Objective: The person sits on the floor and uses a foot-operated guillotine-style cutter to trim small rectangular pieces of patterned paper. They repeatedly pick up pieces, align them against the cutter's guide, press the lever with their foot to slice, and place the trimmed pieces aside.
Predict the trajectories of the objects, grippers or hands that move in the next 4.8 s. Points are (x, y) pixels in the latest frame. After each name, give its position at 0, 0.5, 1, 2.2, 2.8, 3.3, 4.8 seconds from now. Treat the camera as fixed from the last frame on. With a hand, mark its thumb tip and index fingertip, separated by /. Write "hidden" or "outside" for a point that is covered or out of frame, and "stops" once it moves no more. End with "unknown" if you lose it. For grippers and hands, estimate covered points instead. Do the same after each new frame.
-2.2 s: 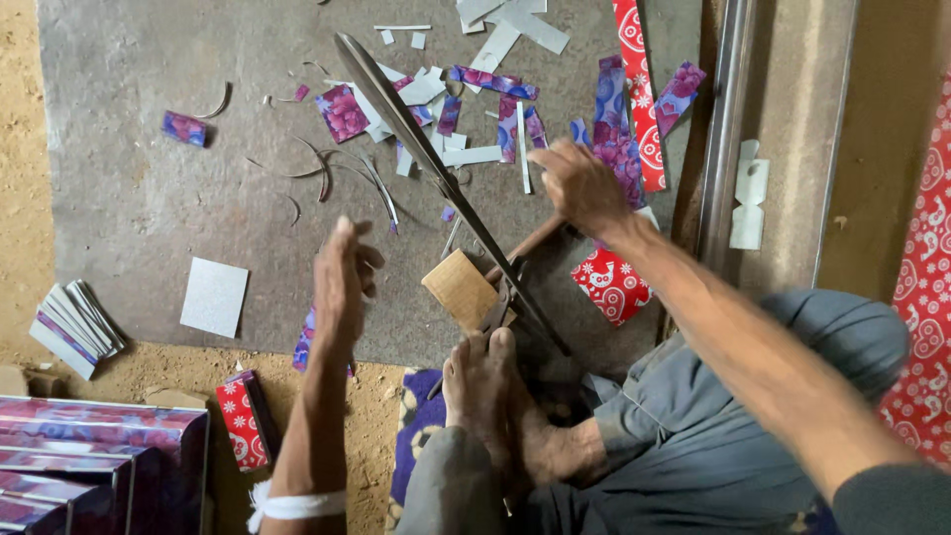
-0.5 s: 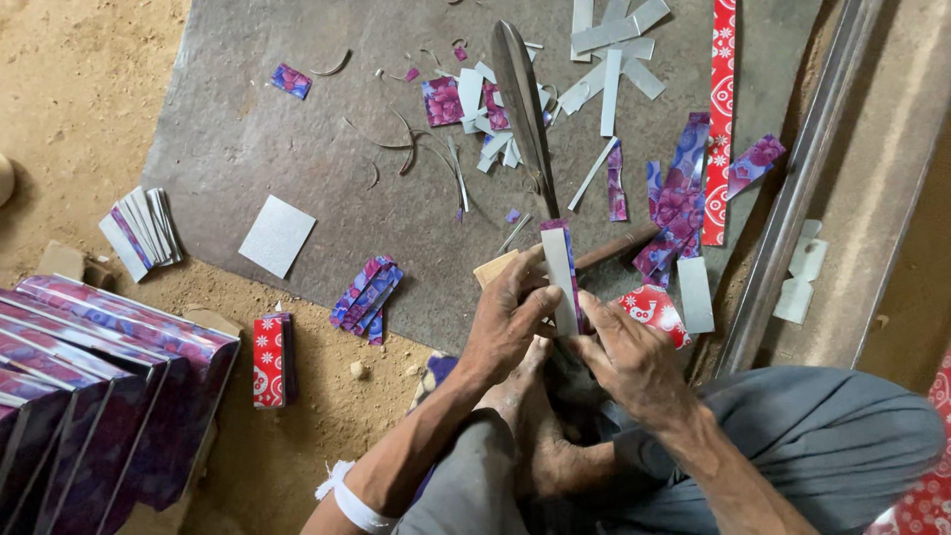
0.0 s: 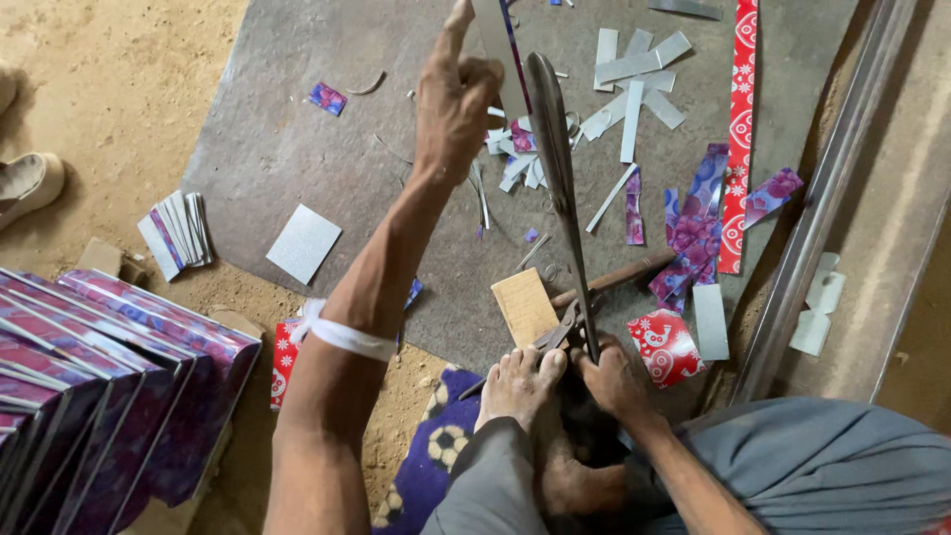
grey rectangular template strip: (499, 56) (527, 99) (530, 108) (512, 155) (515, 153) (526, 171) (499, 147)
short purple floral paper strip: (513, 52) (529, 89) hidden hidden (534, 151) (543, 171) (520, 150)
left hand: (491, 71)/outside (520, 119)/(498, 57) (525, 119)/(500, 60) (474, 155)/(506, 135) (486, 152)/(518, 133) (499, 157)/(528, 148) (468, 128)/(480, 130)
right hand: (581, 357)/(596, 345) (582, 372)/(593, 339) (583, 357)/(580, 351) (586, 372)/(589, 337) (589, 367)/(590, 348) (587, 373)/(589, 354) (588, 381)/(588, 355)

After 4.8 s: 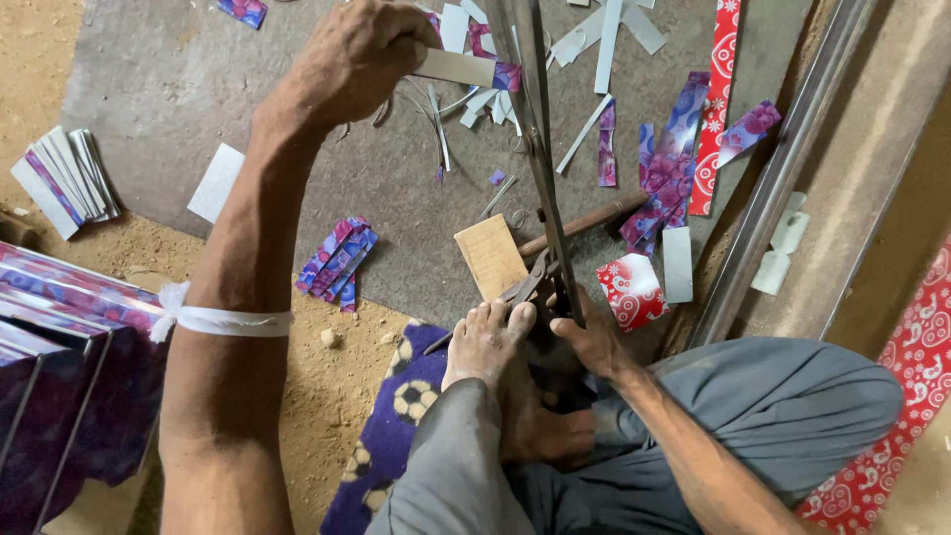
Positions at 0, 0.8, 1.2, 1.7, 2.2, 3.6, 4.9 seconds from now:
grey rectangular template strip: (453, 67) (383, 52) (342, 255) (331, 277) (326, 276) (439, 232) (380, 168)
short purple floral paper strip: (478, 71) (403, 37) (355, 257) (353, 265) (351, 266) hidden hidden
bunch of grey and purple paper scraps: (473, 52) (473, 52) (473, 52) (445, 58) (464, 49) hidden outside
left hand: (413, 41)/(429, 44) (346, 65)/(361, 71) (321, 269)/(333, 266) (340, 290)/(318, 284) (329, 294)/(305, 283) (426, 248)/(419, 225) (377, 187)/(360, 191)
right hand: (553, 326)/(553, 300) (566, 300)/(570, 277) (557, 224)/(541, 188) (486, 114)/(487, 102) (422, 186)/(398, 156) unknown

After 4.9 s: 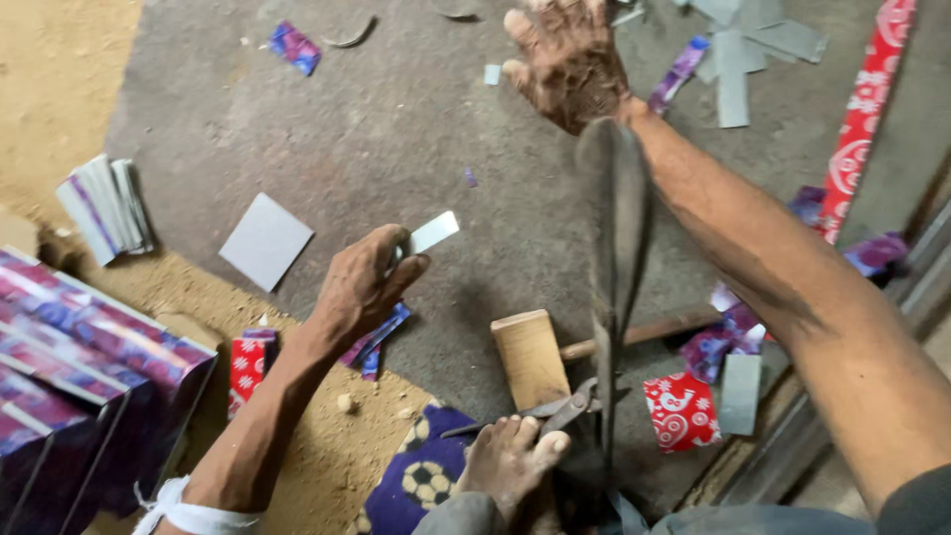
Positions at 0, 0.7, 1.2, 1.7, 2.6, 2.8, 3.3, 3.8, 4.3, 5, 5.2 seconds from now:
large iron shears: (608, 320) (608, 320) (608, 320) (608, 320) (608, 320) (625, 288) (618, 278) (608, 263) stops
grey rectangular template strip: (426, 236) (358, 319) (432, 291) (454, 272) (468, 314) (441, 373) (431, 396) (443, 362) (602, 402) outside outside
small purple and blue paper rectangle: (294, 48) (323, 13) hidden hidden hidden hidden hidden hidden hidden hidden hidden
bunch of grey and purple paper scraps: (654, 12) outside stops
left hand: (420, 260)/(401, 257) (358, 343)/(337, 346) (429, 319)/(405, 320) (454, 299)/(437, 300) (443, 355)/(438, 355) (485, 385)/(486, 386) (485, 380)/(489, 381) (442, 352)/(440, 350) (583, 426)/(575, 402) outside outside
right hand: (502, 72)/(504, 19) (352, 91)/(333, 41) (502, 117)/(502, 101) (655, 124)/(663, 89) (659, 358)/(708, 331) (589, 354)/(627, 315) (566, 342)/(578, 308) (578, 346)/(588, 312) outside (712, 529)/(706, 527) (704, 527)/(697, 527)

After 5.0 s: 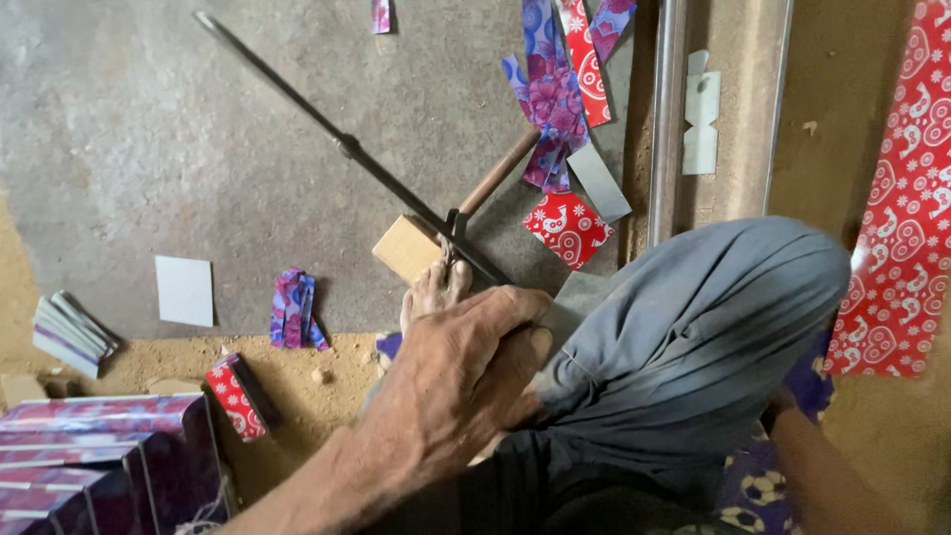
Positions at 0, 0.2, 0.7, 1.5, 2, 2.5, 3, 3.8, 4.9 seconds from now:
large iron shears: (348, 146) (348, 146) (348, 146) (348, 146) (348, 146) (348, 146) (348, 146) (348, 146) (373, 145)
grey rectangular template strip: (572, 309) (565, 255) (528, 131) (460, 255) (405, 263) (402, 242) (462, 220) (432, 204) (299, 121)
narrow purple and blue paper strip: hidden hidden hidden (522, 79) (478, 69) (382, 25) (234, 291) (243, 249) hidden
left hand: (544, 338)/(553, 302) (541, 290)/(538, 270) (525, 183)/(521, 186) (407, 233)/(426, 231) (392, 275)/(400, 253) (397, 251)/(402, 223) (449, 223)/(450, 171) (409, 213)/(399, 162) (272, 128)/(305, 86)
right hand: (704, 320)/(702, 322) (701, 323)/(699, 327) (715, 315)/(713, 320) (737, 217)/(743, 203) (532, 97)/(511, 42) (517, 19)/(525, 8) (489, 153)/(476, 145) (473, 269)/(464, 223) (520, 292)/(512, 262)

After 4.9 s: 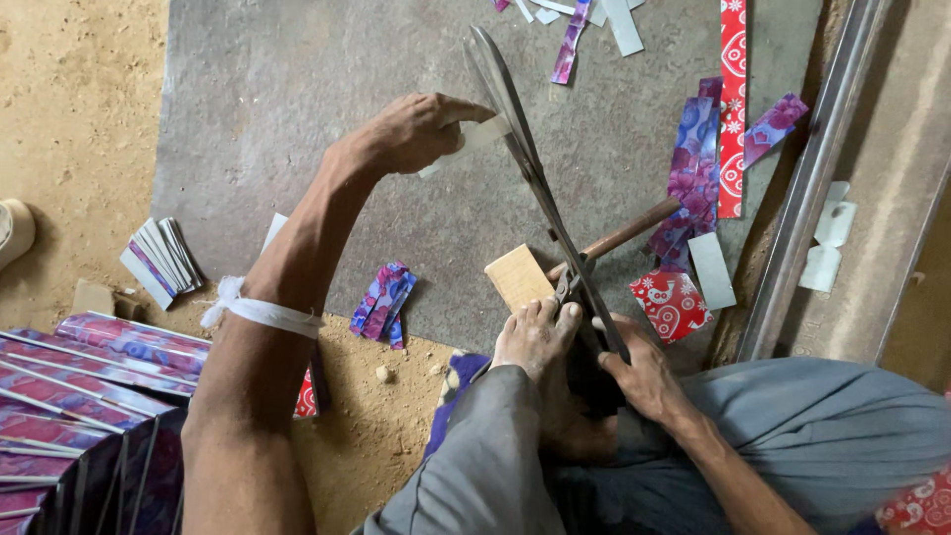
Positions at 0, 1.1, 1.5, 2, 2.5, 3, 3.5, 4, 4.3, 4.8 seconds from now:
grey rectangular template strip: (473, 138) (384, 292) (414, 266) (454, 259) (591, 283) (543, 273) (542, 263) (525, 255) (531, 255) (547, 269)
long purple floral paper strip: hidden (743, 155) (727, 165) (781, 192) (606, 215) (609, 220) (593, 252) (563, 301) (570, 299) (580, 290)
long narrow red patterned strip: (733, 86) (733, 86) (735, 75) (722, 70) stops
left hand: (449, 137)/(489, 111) (390, 302)/(369, 286) (424, 278)/(412, 278) (455, 270)/(459, 279) (581, 276)/(589, 267) (533, 270)/(540, 264) (530, 261)/(538, 251) (512, 255)/(505, 218) (519, 254)/(515, 233) (524, 265)/(521, 232)
right hand: (598, 351)/(596, 320) (666, 238)/(716, 204) (678, 241)/(720, 222) (732, 244)/(730, 238) (636, 297)/(629, 275) (615, 306)/(609, 288) (613, 334)/(609, 318) (596, 366)/(591, 347) (581, 337)/(597, 288) (554, 306)/(568, 279)

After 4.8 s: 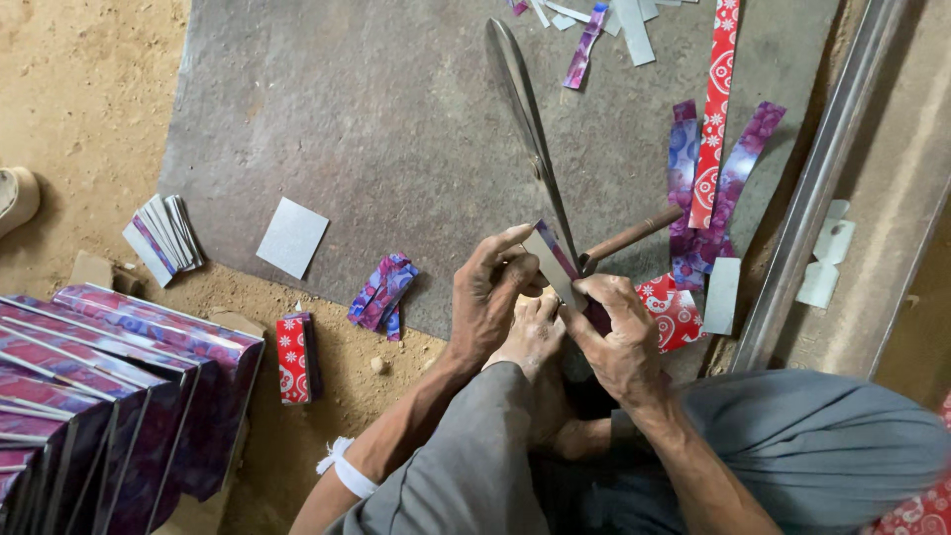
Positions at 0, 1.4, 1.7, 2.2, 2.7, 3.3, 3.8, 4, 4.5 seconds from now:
grey rectangular template strip: (551, 267) (454, 107) (467, 133) (468, 141) (519, 243) (558, 253) outside (467, 33) (490, 79)
long purple floral paper strip: (582, 290) (530, 65) (539, 100) (535, 106) (536, 239) (574, 249) outside (484, 28) (501, 68)
left hand: (529, 262)/(527, 229) (452, 93)/(453, 70) (466, 127)/(467, 107) (465, 133)/(466, 113) (532, 245)/(542, 246) (553, 269)/(542, 219) (443, 13)/outside (463, 46)/outside (483, 89)/(455, 30)
right hand: (556, 305)/(572, 278) (592, 340)/(595, 309) (596, 348)/(593, 318) (580, 341)/(579, 316) (592, 315)/(591, 298) (582, 296)/(582, 302) (588, 318)/(592, 308) (585, 334)/(587, 296) (590, 341)/(593, 302)

